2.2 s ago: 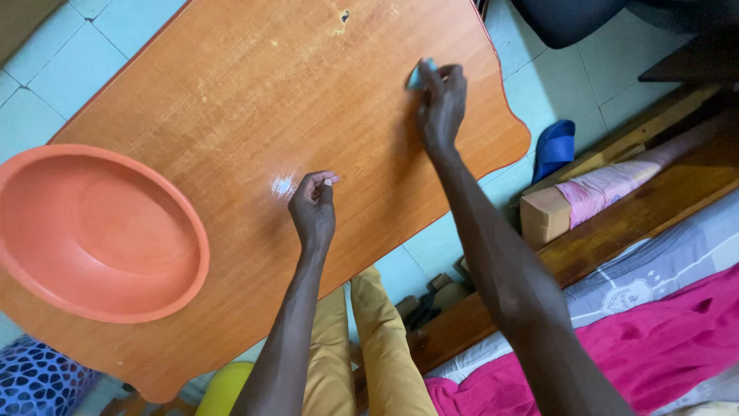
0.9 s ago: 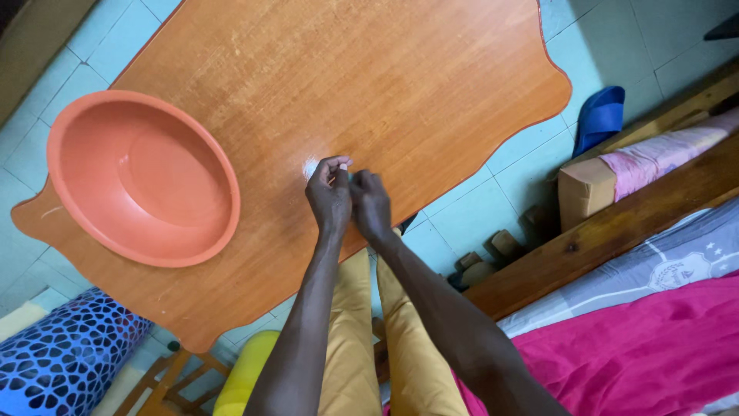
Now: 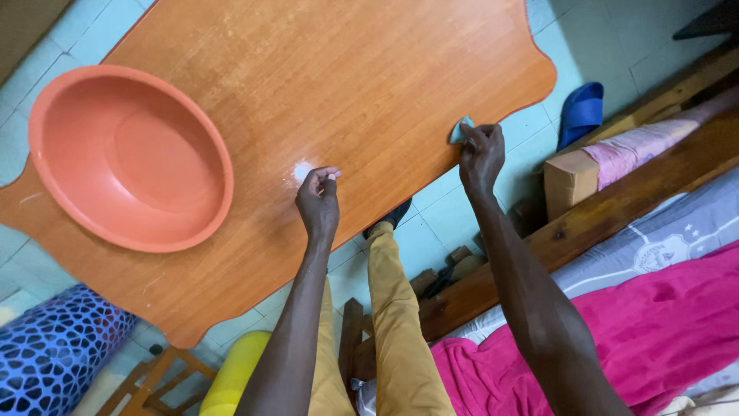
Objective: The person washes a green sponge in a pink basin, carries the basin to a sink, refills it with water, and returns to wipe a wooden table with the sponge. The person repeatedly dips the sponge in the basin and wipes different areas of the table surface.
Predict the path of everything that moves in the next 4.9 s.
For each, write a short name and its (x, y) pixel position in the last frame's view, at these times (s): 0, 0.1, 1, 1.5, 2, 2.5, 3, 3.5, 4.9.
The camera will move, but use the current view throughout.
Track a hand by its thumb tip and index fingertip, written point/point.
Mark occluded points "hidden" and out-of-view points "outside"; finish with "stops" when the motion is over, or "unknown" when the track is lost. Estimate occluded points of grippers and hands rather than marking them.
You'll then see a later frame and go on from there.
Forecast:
green sponge: (462, 131) (448, 147) (284, 222) (264, 224) (308, 187) (205, 246) (313, 223) (235, 264) (181, 268)
left hand: (330, 175)/(334, 171) (321, 180)/(324, 177) (238, 251)/(247, 256) (236, 249)/(232, 251) (219, 253)/(215, 259) (198, 256)/(196, 255) (201, 271)/(205, 273) (194, 274)/(196, 273) (116, 273)/(143, 265)
right hand: (470, 146)/(464, 127) (454, 160)/(451, 143) (289, 227)/(296, 220) (270, 222)/(271, 233) (311, 194)/(313, 183) (212, 250)/(209, 242) (314, 229)/(317, 217) (241, 279)/(232, 261) (184, 274)/(182, 257)

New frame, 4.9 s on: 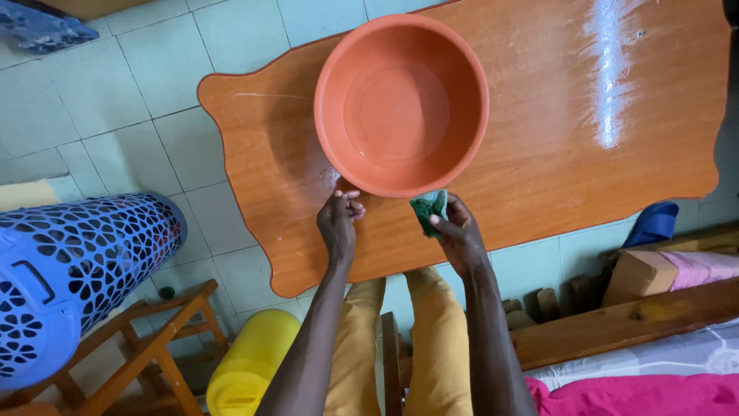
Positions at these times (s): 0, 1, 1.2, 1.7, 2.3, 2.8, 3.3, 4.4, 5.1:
green sponge: (430, 211) (386, 108) (384, 121) (383, 116) (373, 141) (378, 134) (382, 134) hidden (424, 104)
left hand: (337, 194)/(355, 197) (391, 151)/(378, 136) (387, 147)/(377, 136) (370, 148)/(365, 137) (372, 126)/(376, 125) (374, 122)/(388, 135) (369, 124)/(385, 137) (382, 130)/(394, 132) (409, 106)/(406, 106)
right hand: (435, 217)/(431, 202) (395, 111)/(405, 104) (389, 118)/(398, 103) (390, 121)/(402, 118) (416, 112)/(414, 108) (412, 126)/(409, 123) (410, 123)/(411, 115) (423, 103)/(427, 125) (430, 113)/(428, 102)

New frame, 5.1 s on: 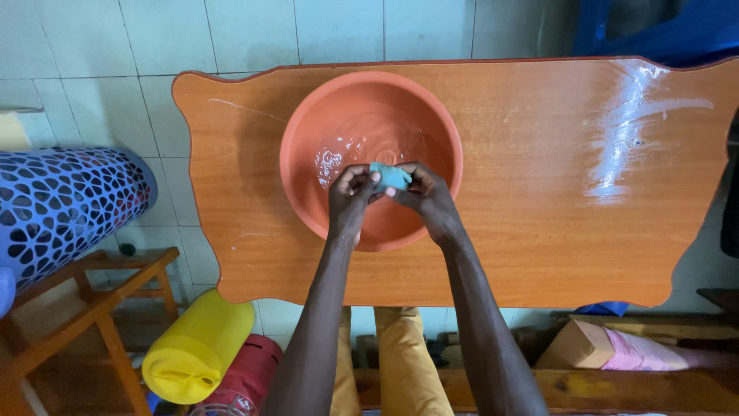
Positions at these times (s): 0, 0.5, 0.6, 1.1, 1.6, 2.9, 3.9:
green sponge: (390, 177) (492, 134) (554, 116) (583, 81) (589, 79) (311, 117) (393, 88)
pink plastic basin: (371, 161) (371, 161) (371, 161) (371, 161) (371, 163) (290, 246) (262, 254)
left hand: (376, 174)/(374, 171) (369, 152)/(369, 147) (353, 148)/(353, 144) (317, 164)/(286, 147) (307, 170)/(300, 164) (230, 240)/(233, 237) (187, 207)/(193, 202)
right hand: (391, 192)/(394, 178) (501, 135)/(502, 125) (556, 116)/(565, 107) (568, 104)/(592, 72) (568, 104)/(588, 73) (329, 145)/(302, 122) (395, 100)/(391, 81)

